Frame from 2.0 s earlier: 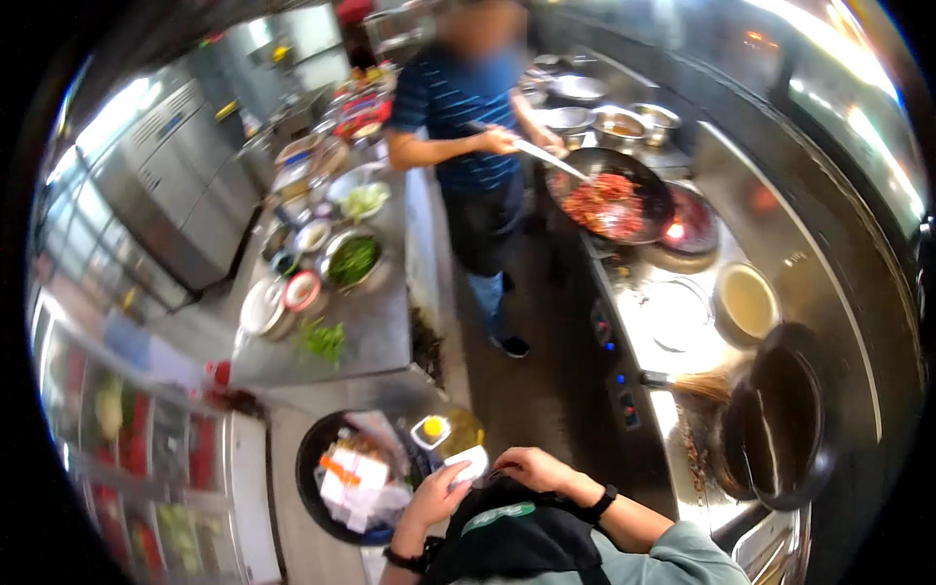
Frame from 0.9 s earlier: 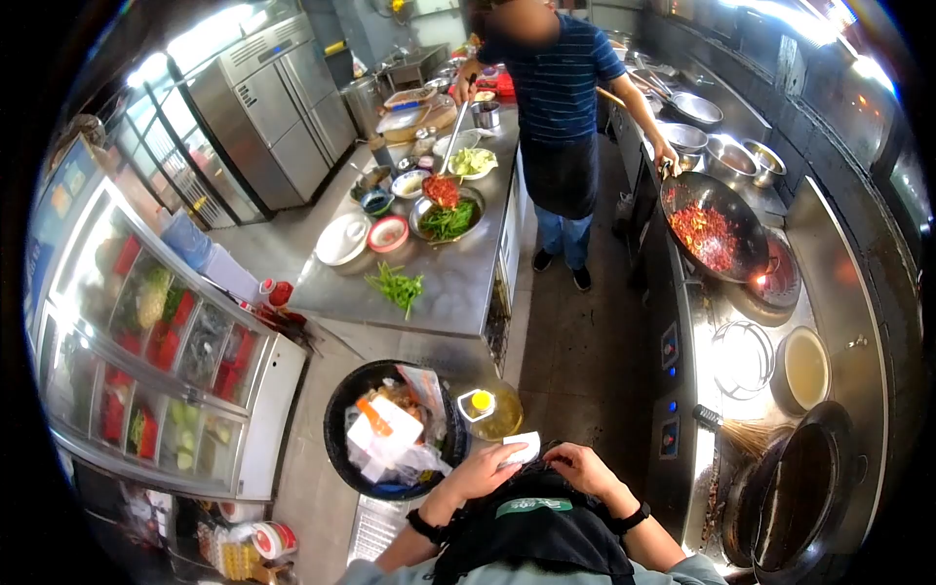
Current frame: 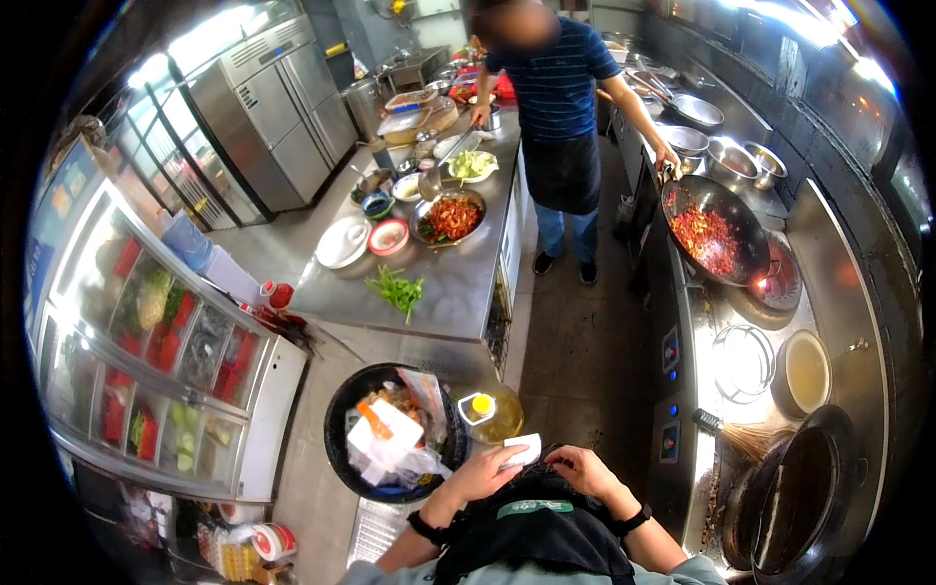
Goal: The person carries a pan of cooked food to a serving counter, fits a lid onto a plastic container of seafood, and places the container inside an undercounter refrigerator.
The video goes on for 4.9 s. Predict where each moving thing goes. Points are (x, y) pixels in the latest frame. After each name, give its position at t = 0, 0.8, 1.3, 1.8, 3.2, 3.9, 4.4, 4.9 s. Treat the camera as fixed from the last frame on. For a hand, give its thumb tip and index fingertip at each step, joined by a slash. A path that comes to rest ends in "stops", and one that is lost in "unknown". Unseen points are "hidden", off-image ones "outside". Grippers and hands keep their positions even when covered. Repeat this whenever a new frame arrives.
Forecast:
white paper slip: (524, 449) (526, 447) (525, 452) (516, 457) (422, 459) (377, 465) stops
left hand: (519, 469)/(529, 446) (522, 467)/(530, 447) (523, 472)/(529, 450) (514, 478)/(520, 456) (422, 479)/(427, 457) (379, 482)/(380, 464) stops
right hand: (554, 467)/(548, 461) (557, 465)/(549, 459) (556, 469)/(548, 462) (549, 475)/(542, 468) (476, 487)/(471, 481) (432, 487)/(429, 481) (423, 489)/(419, 482) (427, 483)/(422, 478)

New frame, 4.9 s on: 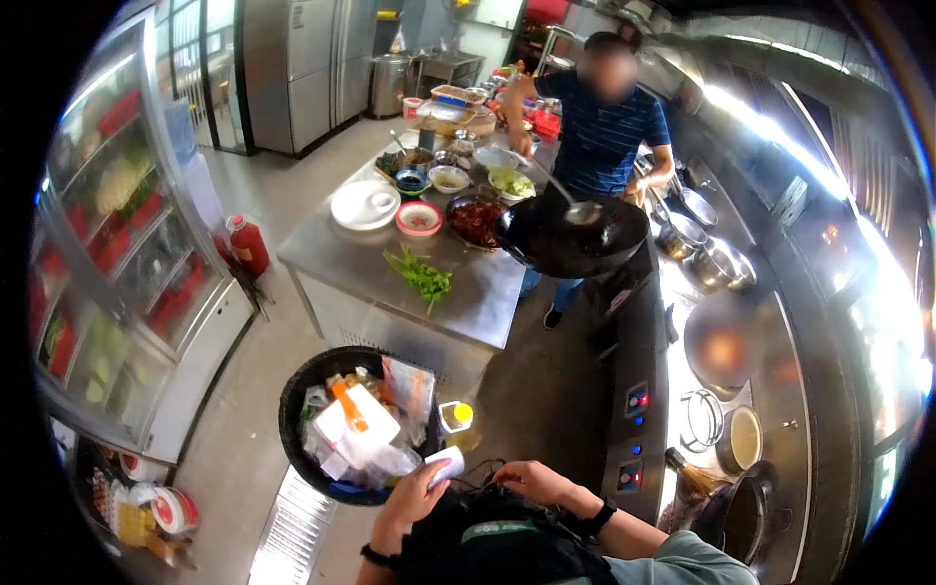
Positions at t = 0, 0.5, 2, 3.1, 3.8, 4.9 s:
white paper slip: (446, 464) (470, 447) (483, 439) (485, 438) (479, 438) (463, 437)
left hand: (449, 482)/(449, 462) (471, 467)/(472, 445) (484, 458)/(486, 439) (486, 457)/(488, 437) (481, 457)/(482, 436) (466, 454)/(466, 435)
right hand: (506, 485)/(495, 480) (526, 477)/(515, 472) (533, 468)/(522, 462) (535, 467)/(524, 461) (530, 468)/(519, 462) (515, 456)/(504, 451)

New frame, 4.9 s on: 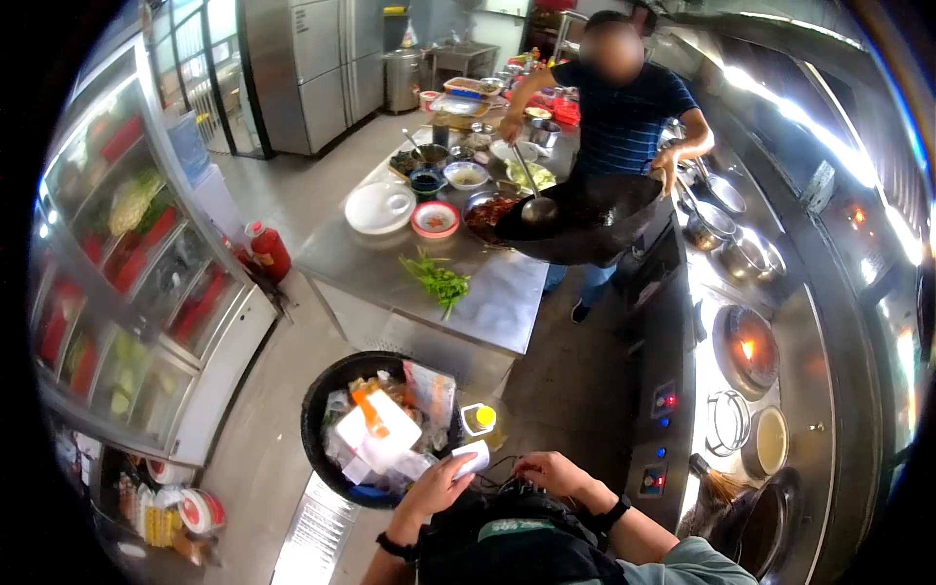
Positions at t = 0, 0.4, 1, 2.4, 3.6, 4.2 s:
steel pan with brass handles: (494, 218) (494, 218) (494, 218) (508, 278) (285, 571) hidden
white paper slip: (471, 458) (431, 459) (422, 460) (443, 475) outside hidden
left hand: (474, 475)/(474, 456) (438, 477)/(434, 457) (433, 475)/(422, 461) (453, 487)/(439, 475) outside unknown
right hand: (526, 476)/(515, 470) (494, 443)/(489, 438) (488, 299)/(485, 303) (541, 320)/(540, 321) outside/(336, 581) outside

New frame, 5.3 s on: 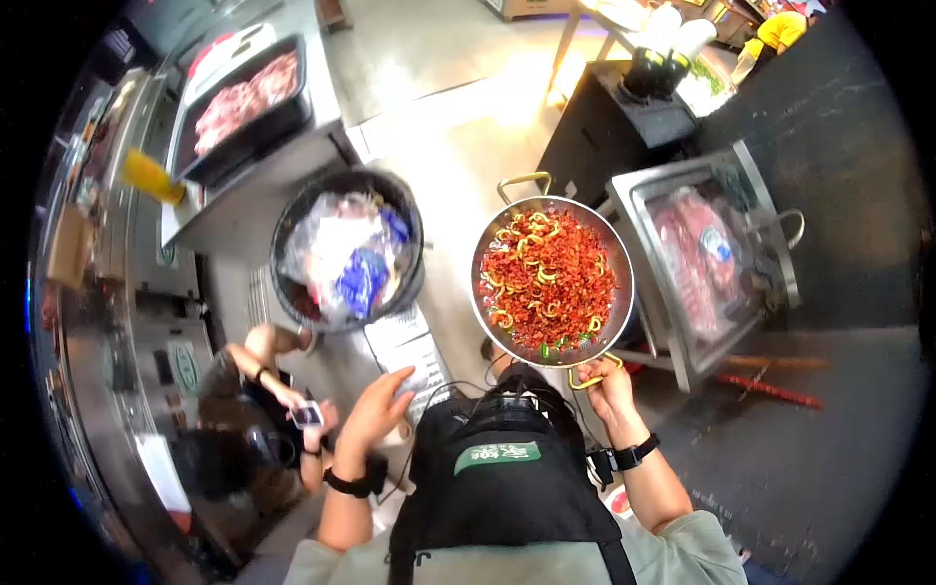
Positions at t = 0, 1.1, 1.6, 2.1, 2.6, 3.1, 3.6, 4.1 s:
steel pan with brass handles: (553, 281) outside outside outside outside outside outside outside
white paper slip: hidden outside outside outside outside outside outside (349, 1)
left hand: (406, 402)/(405, 377) outside outside outside outside outside (349, 1)/outside (352, 12)/(354, 7)
right hand: (586, 376)/(585, 353) outside outside outside outside outside outside outside

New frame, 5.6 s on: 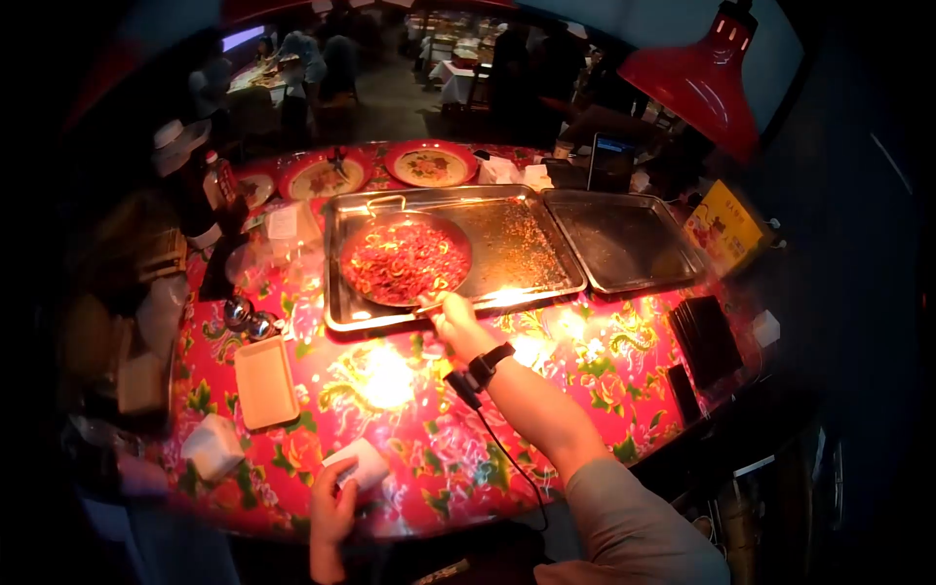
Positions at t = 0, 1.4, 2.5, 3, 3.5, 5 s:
white paper slip: (358, 464) (527, 254) hidden hidden hidden hidden
left hand: (354, 483)/(352, 464) (393, 528)/(392, 494) unknown
right hand: (434, 300)/(433, 294) (496, 406)/(482, 393) unknown

